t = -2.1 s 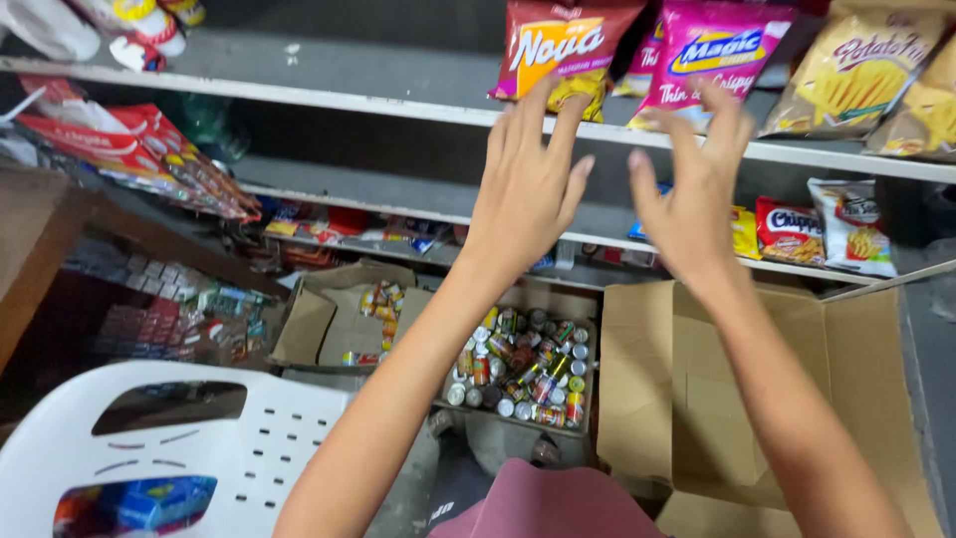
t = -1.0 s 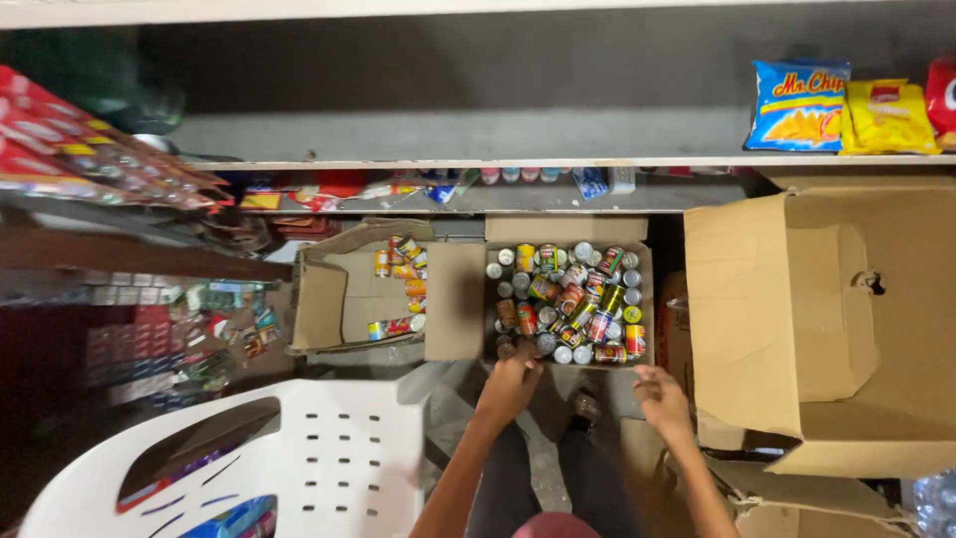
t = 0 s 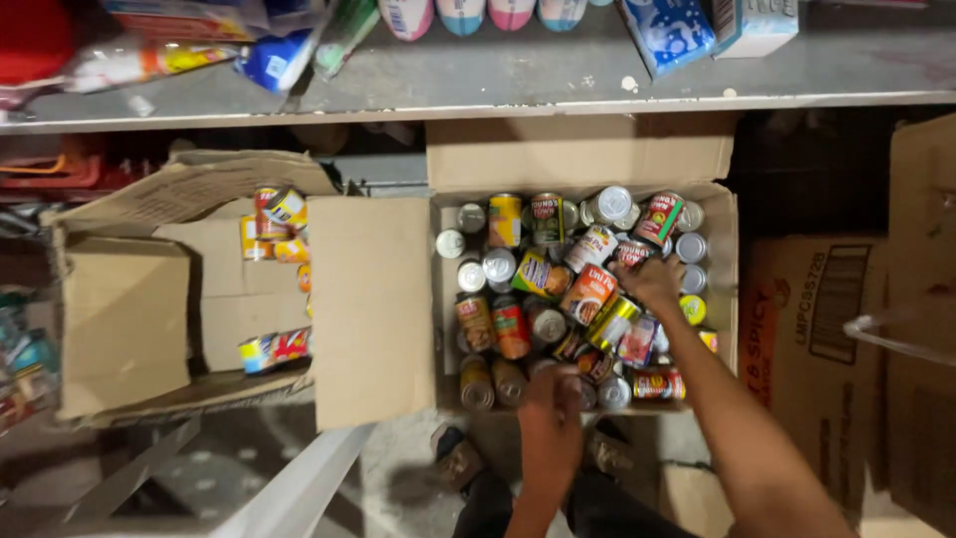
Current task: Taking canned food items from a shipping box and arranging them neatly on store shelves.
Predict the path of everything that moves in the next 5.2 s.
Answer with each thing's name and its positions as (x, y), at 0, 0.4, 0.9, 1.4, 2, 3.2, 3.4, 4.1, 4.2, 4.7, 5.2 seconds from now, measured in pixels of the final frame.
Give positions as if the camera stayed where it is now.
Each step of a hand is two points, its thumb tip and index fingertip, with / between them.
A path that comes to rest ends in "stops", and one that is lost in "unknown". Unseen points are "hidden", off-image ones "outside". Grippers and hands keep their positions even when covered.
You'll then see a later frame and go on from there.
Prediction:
red Young's Town sardine can: (633, 257) (638, 287) (552, 325) (454, 351) (229, 502) outside outside outside outside outside hidden
red Young's Town sardine can: (659, 218) (659, 218) (666, 206) (638, 282) (552, 385) (359, 439) (335, 438) (358, 444) (365, 446) (386, 517) outside
red Young's Town sardine can: hidden hidden hidden hidden hidden hidden hidden (546, 350) (558, 358) (530, 400) outside
left hand: (569, 382)/(567, 370) (593, 365)/(565, 326) (611, 357)/(581, 321) (599, 368)/(564, 332) (531, 436)/(499, 398) (398, 463)/(403, 428) (377, 448)/(385, 436) (395, 456)/(398, 447) (400, 458)/(405, 448) (432, 534)/(413, 504) outside
right hand: (615, 268)/(645, 272) (636, 310)/(660, 287) (645, 212)/(676, 225) (673, 290)/(660, 276) (578, 413)/(564, 382) (511, 379)/(503, 379) (565, 380)/(568, 365) (544, 375)/(528, 340) (543, 376)/(550, 342) (535, 424)/(521, 379) outside/(513, 451)

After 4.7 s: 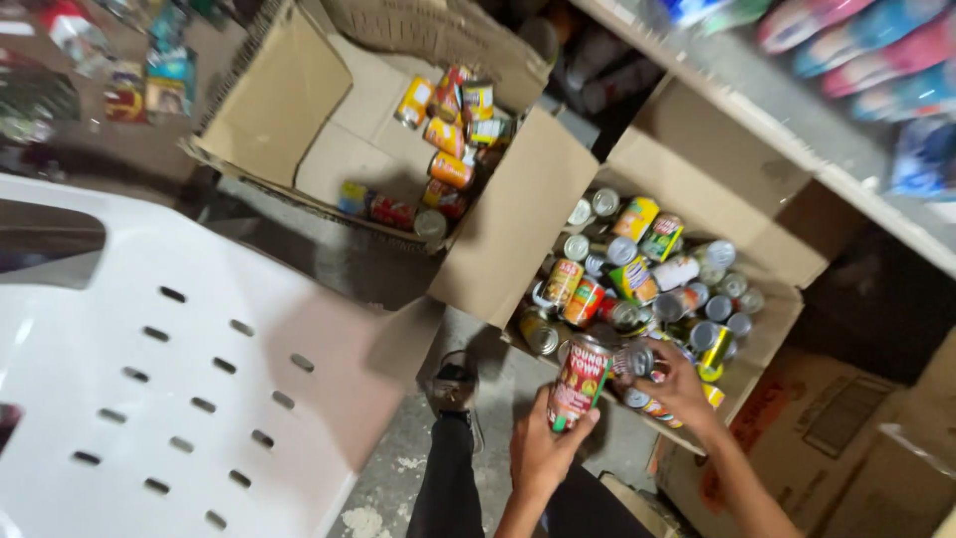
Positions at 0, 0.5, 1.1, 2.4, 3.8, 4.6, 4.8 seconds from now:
red Young's Town sardine can: (565, 430) outside hidden hidden hidden hidden hidden
red Young's Town sardine can: (580, 380) outside hidden hidden hidden hidden hidden
red Young's Town sardine can: (635, 363) (886, 431) hidden hidden hidden hidden hidden
left hand: (596, 410)/(566, 385) outside unknown
right hand: (629, 382)/(637, 344) outside/(872, 357) unknown

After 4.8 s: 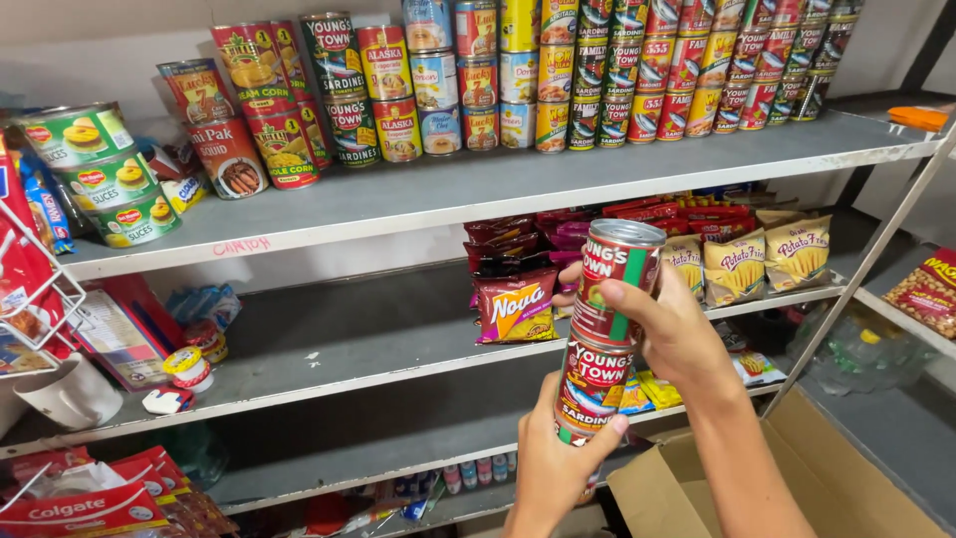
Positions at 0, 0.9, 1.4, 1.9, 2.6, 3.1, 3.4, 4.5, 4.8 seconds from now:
red Young's Town sardine can: (578, 456) (661, 459) (713, 383) (654, 289) (589, 209) (544, 155) stops
red Young's Town sardine can: (593, 386) (665, 375) (706, 312) (636, 209) (588, 131) (543, 101) (543, 98) (545, 90) (536, 92)
red Young's Town sardine can: (615, 281) (708, 267) (765, 204) (671, 94) (609, 14) (550, 6) (547, 11) (552, 4) (543, 4)
left hand: (625, 419)/(596, 387) (690, 415)/(665, 365) (747, 339)/(695, 308) (702, 257)/(622, 220) (605, 172)/(593, 153) (565, 134)/(544, 82) (562, 128)/(545, 98) (562, 136)/(524, 125) (555, 150)/(529, 136)
right hand: (610, 282)/(588, 254) (703, 299)/(655, 240) (749, 231)/(679, 197) (647, 122)/(617, 127) (604, 41)/(570, 39) (545, 36)/outside (538, 28)/(542, 14) (540, 42)/(544, 31) (528, 45)/(544, 38)

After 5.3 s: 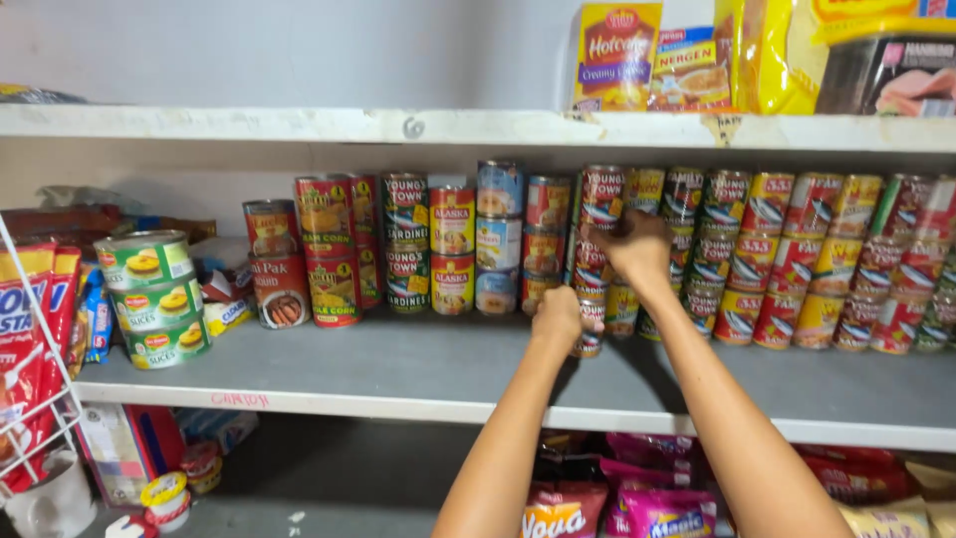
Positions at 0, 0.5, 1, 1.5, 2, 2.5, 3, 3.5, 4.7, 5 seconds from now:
left hand: (601, 323)/(577, 302) (598, 318)/(565, 288) (595, 318)/(568, 283) (594, 316)/(567, 289) (589, 344)/(566, 292) (562, 387)/(540, 376) outside outside outside outside
right hand: (583, 227)/(610, 228) (584, 217)/(606, 226) (585, 234)/(617, 196) (587, 237)/(607, 196) (600, 223)/(616, 201) (562, 355)/(573, 342) outside outside outside outside

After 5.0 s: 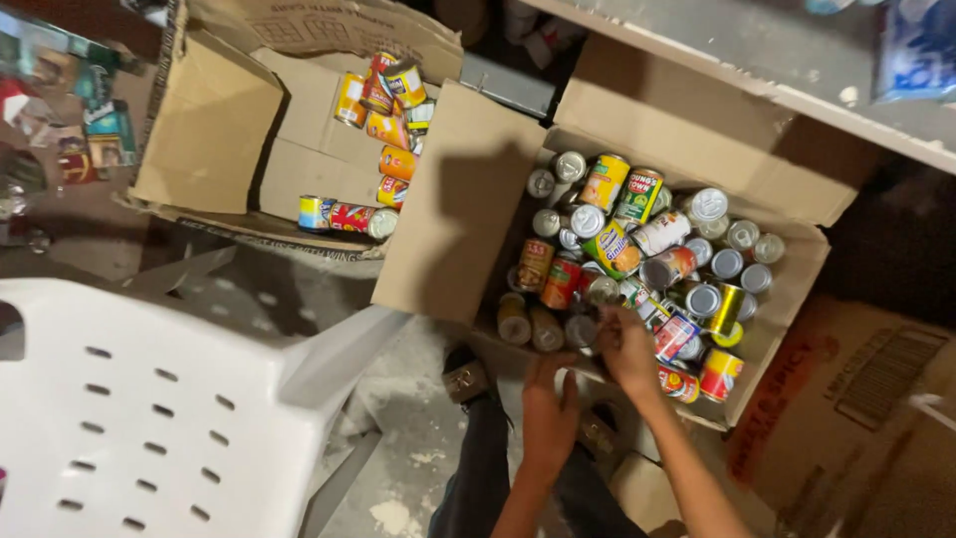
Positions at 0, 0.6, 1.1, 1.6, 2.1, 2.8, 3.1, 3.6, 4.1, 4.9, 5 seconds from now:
green Young's Town sardine can: hidden (578, 222) (592, 373) (542, 366) (561, 373) (571, 407) (572, 408) (567, 408) (524, 395) (517, 374) (521, 378)
green Young's Town sardine can: (639, 194) (639, 194) (639, 194) (639, 194) (637, 224) (591, 334) (590, 335) (580, 333) (520, 327) (517, 304) (522, 308)
dark Family sardine can: hidden hidden hidden hidden hidden hidden hidden hidden (589, 207) (592, 219) (594, 235)
left hand: (569, 380)/(570, 363) (561, 354)/(563, 333) (556, 342)/(602, 353) (560, 349)/(549, 340) (517, 354)/(542, 341) (579, 378)/(579, 362) (577, 377)/(584, 363) (577, 370)/(573, 351) (525, 349)/(524, 341) (521, 332)/(516, 323) (526, 336)/(520, 324)
right hand: (606, 332)/(607, 309) (585, 223)/(597, 206) (579, 329)/(563, 335) (640, 205)/(663, 205) (633, 230)/(634, 216) (583, 341)/(589, 297) (600, 327)/(582, 309) (580, 328)/(587, 294) (578, 205)/(584, 196) (600, 228)/(609, 189) (613, 214)/(600, 190)

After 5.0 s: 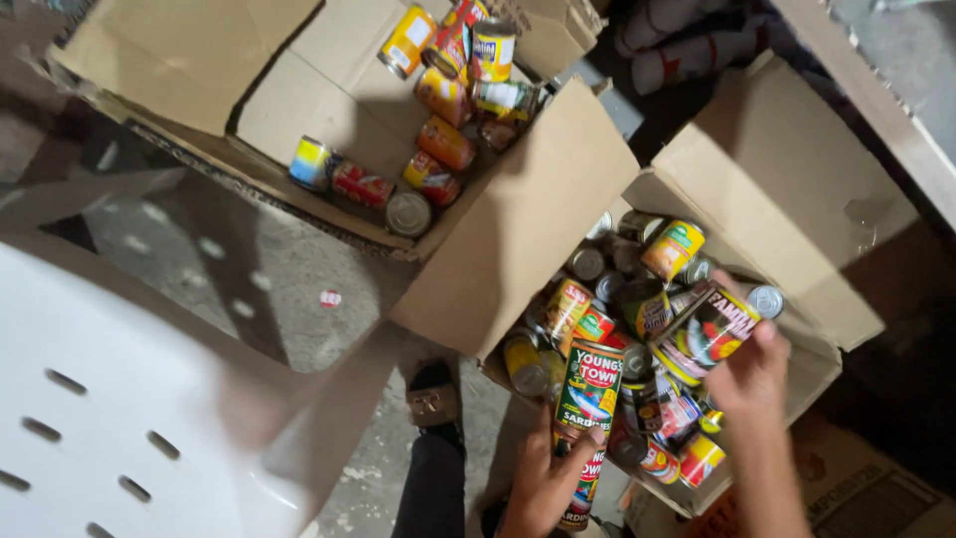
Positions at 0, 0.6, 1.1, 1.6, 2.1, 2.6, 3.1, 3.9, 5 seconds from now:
green Young's Town sardine can: (578, 481) (584, 515) (587, 516) (561, 481) (577, 507) (586, 527) (593, 526) (564, 468) (556, 481)
green Young's Town sardine can: (590, 389) (591, 422) (591, 423) (563, 392) (587, 411) (598, 437) (602, 438) (566, 393) (568, 407)
dark Family sardine can: (705, 332) (673, 345) hidden hidden hidden hidden hidden hidden hidden
dark Family sardine can: (599, 226) (599, 226) (599, 226) (605, 225) (678, 363) (677, 374) (665, 398) (665, 398) hidden
left hand: (597, 432)/(580, 404) (603, 460)/(588, 459) (604, 459)/(588, 457) (580, 436)/(559, 429) (599, 452)/(584, 433) (611, 479)/(593, 470) (616, 473)/(593, 472) (582, 433)/(565, 426) (586, 446)/(555, 429)
right hand: (754, 325)/(719, 277) (646, 338)/(682, 328) (650, 319)/(680, 295) (591, 238)/(613, 205) (719, 375)/(712, 304) (677, 357)/(689, 341) (665, 322)/(710, 284) (640, 283)/(642, 245) (671, 314)/(670, 296)

